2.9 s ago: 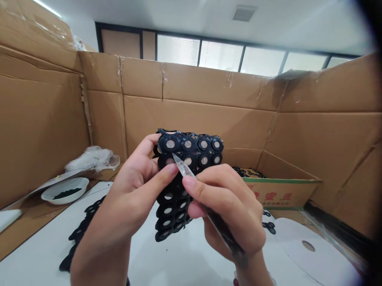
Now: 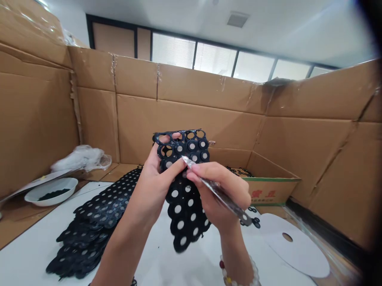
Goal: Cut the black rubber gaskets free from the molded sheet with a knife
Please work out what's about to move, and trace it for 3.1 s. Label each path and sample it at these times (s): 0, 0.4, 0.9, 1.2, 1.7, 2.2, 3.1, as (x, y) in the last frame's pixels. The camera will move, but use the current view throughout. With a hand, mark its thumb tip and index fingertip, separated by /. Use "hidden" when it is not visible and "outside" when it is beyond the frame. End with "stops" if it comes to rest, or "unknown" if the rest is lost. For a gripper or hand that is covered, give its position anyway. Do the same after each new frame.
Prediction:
black molded rubber gasket sheet: (185, 181) (183, 166) (189, 156) (196, 157) (195, 163) (192, 159) (188, 170)
flat metal knife: (216, 190) (220, 200) (209, 208) (212, 204) (231, 194) (312, 178) (220, 183)
left hand: (190, 155)/(178, 133) (199, 166)/(175, 124) (196, 176)/(188, 129) (195, 182)/(204, 141) (200, 176)/(202, 139) (182, 156)/(184, 145) (194, 159)/(195, 144)
right hand: (191, 173)/(192, 174) (195, 173)/(194, 182) (197, 177)/(193, 189) (202, 171)/(198, 179) (211, 166)/(205, 169) (294, 157)/(273, 149) (198, 168)/(199, 166)

